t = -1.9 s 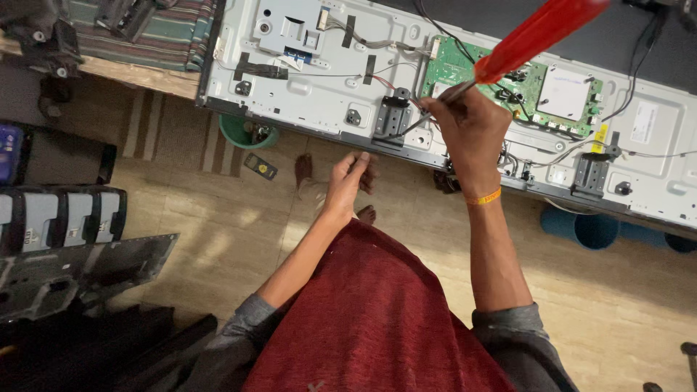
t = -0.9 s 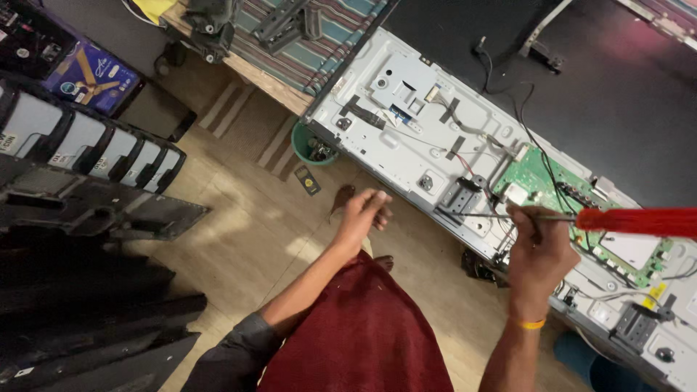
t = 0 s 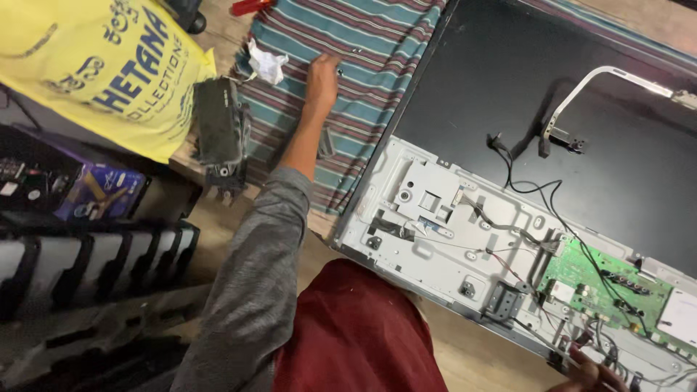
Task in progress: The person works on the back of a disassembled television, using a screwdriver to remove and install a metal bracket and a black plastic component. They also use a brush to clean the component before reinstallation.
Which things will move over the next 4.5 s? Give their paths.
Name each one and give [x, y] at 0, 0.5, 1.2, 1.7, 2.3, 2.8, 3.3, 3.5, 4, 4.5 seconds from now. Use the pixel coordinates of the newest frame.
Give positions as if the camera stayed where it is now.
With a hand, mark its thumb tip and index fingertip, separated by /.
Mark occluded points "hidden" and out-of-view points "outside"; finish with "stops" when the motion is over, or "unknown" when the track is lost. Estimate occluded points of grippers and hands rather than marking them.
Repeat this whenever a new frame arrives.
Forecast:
long red-handled screwdriver: [594, 370] [598, 364] [602, 383] [610, 387] outside outside outside outside outside outside
handful of small screws: [340, 72] [340, 70] hidden hidden [355, 55] [456, 188] [587, 373] [604, 391] outside outside
left hand: [332, 64]/[339, 59] [343, 69]/[342, 66] [365, 44]/[348, 48] [355, 45]/[347, 41] [358, 38]/[357, 50] [460, 177]/[462, 184] [601, 359]/[592, 365] outside outside outside
right hand: [594, 342]/[595, 342] [588, 343]/[574, 342] [595, 349]/[566, 344] [592, 369]/[599, 372] [586, 363]/[597, 363] outside outside outside outside outside

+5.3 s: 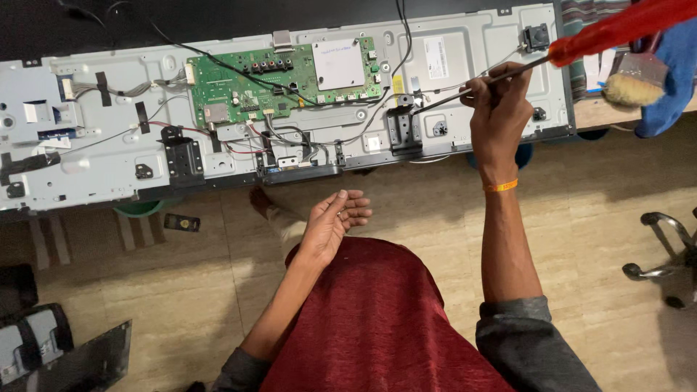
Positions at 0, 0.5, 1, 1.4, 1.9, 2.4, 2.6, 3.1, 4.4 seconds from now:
long red-handled screwdriver: [542, 60] [516, 48] [499, 40] [509, 35] [498, 35] [488, 40] [557, 63] [550, 182] [497, 96]
left hand: [343, 192]/[359, 196] [344, 196]/[361, 199] [351, 198]/[366, 192] [357, 197]/[367, 194] [351, 193]/[355, 188] [349, 184]/[355, 178] [333, 170]/[345, 168] [332, 161]/[342, 160] [348, 188]/[364, 190]
right hand: [482, 77]/[496, 68] [462, 68]/[479, 64] [455, 69]/[457, 51] [460, 54]/[468, 48] [462, 54]/[469, 53] [457, 66]/[460, 66] [499, 65]/[511, 65] [472, 166]/[491, 168] [439, 106]/[456, 105]

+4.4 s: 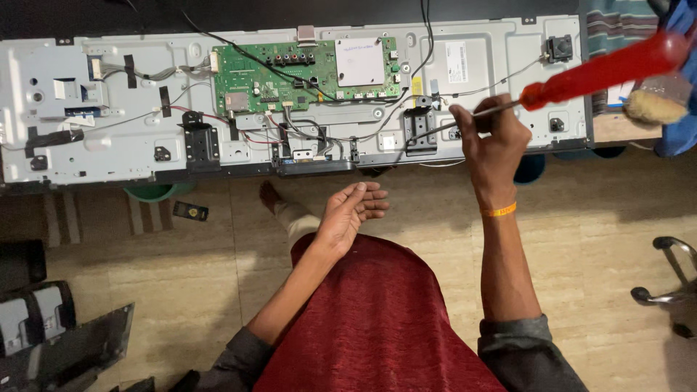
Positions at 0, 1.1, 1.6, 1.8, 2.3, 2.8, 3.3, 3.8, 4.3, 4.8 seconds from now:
long red-handled screwdriver: [518, 101] [494, 87] [491, 82] [490, 88] [580, 159] [575, 174] [573, 184] [566, 87] [517, 64] [499, 47]
left hand: [361, 186]/[376, 188] [357, 185]/[363, 187] [367, 186]/[374, 181] [365, 183]/[373, 180] [349, 164]/[359, 163] [353, 167]/[362, 163] [356, 153]/[365, 165] [363, 174]/[381, 180] [360, 178]/[378, 183] [358, 177]/[377, 183]
right hand: [459, 108]/[476, 108] [445, 104]/[446, 97] [444, 97]/[454, 98] [444, 103]/[443, 99] [489, 149]/[504, 149] [488, 163]/[502, 163] [459, 173]/[475, 162] [481, 93]/[493, 91] [455, 88]/[461, 81] [434, 79]/[442, 64]

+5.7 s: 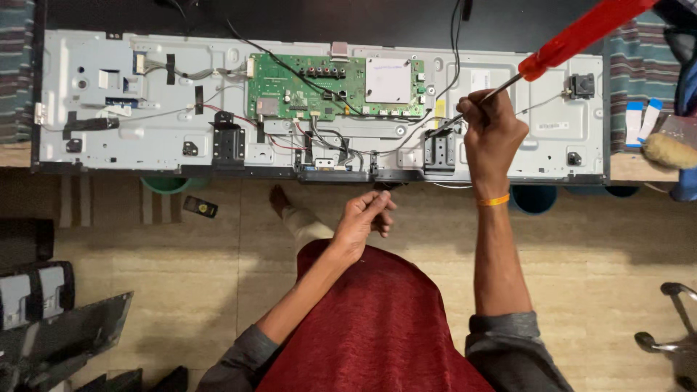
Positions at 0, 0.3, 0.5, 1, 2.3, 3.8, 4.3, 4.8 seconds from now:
long red-handled screwdriver: [518, 76] [525, 80] [595, 159] [581, 202] [571, 136] [558, 105] [553, 101] hidden
left hand: [384, 196]/[391, 210] [379, 192]/[390, 190] [364, 179]/[374, 173] [368, 175]/[380, 173] [380, 191]/[393, 203] [372, 191]/[387, 204] [367, 186]/[383, 196] [306, 188]/[322, 195]
right hand: [467, 99]/[472, 100] [473, 103]/[482, 104] [503, 143]/[518, 142] [497, 184]/[510, 185] [504, 144]/[516, 141] [502, 130]/[512, 120] [520, 124]/[515, 123] [545, 66]/[539, 69]

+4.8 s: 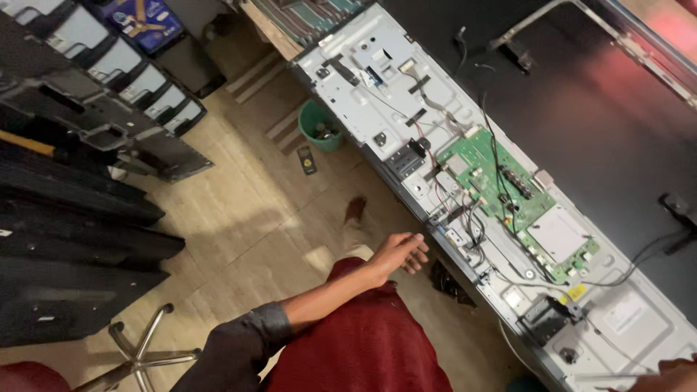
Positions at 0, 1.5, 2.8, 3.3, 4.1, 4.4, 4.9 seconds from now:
paintbrush with maroon handle: hidden outside [323, 90] [242, 14] outside outside outside
black plastic TV speaker: hidden hidden outside outside [198, 40] [198, 42] [201, 33]
left hand: [419, 235]/[423, 250] [353, 225]/[343, 227] outside outside [168, 28]/[205, 38] [179, 45]/[216, 39] [167, 22]/[214, 21]
right hand: outside outside [332, 117]/[345, 110] [266, 60]/[277, 45] [174, 38]/[159, 18] [170, 9]/outside [183, 36]/[183, 34]

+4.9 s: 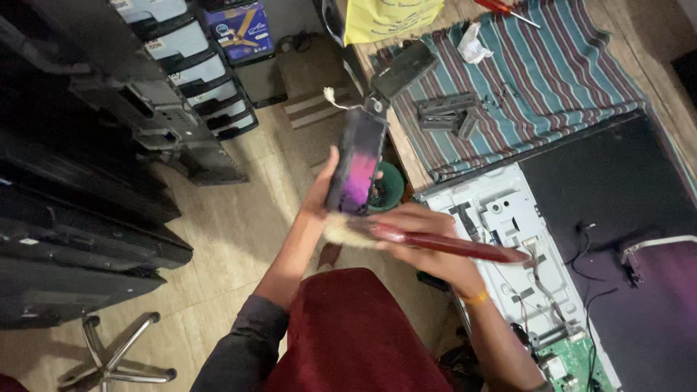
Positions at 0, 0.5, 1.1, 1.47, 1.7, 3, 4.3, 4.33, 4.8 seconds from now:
paintbrush with maroon handle: [394, 235] [362, 270] [510, 176] [440, 182] [430, 227] [444, 204] [351, 258] [361, 263] [364, 253]
black plastic TV speaker: [358, 161] [354, 174] [370, 186] [360, 166] [366, 170] [396, 196] [355, 200] [348, 206] [351, 189]
left hand: [332, 145]/[372, 149] [340, 165]/[354, 149] [374, 209]/[359, 165] [358, 194]/[352, 152] [363, 191]/[348, 144] [357, 176]/[383, 170] [345, 172]/[363, 181] [344, 172]/[362, 180] [343, 159]/[359, 172]
right hand: [389, 231]/[386, 225] [357, 283]/[336, 264] [473, 177]/[505, 143] [421, 195]/[433, 168] [412, 233]/[409, 203] [424, 192]/[432, 176] [361, 264]/[346, 241] [366, 262]/[351, 238] [370, 264]/[355, 241]

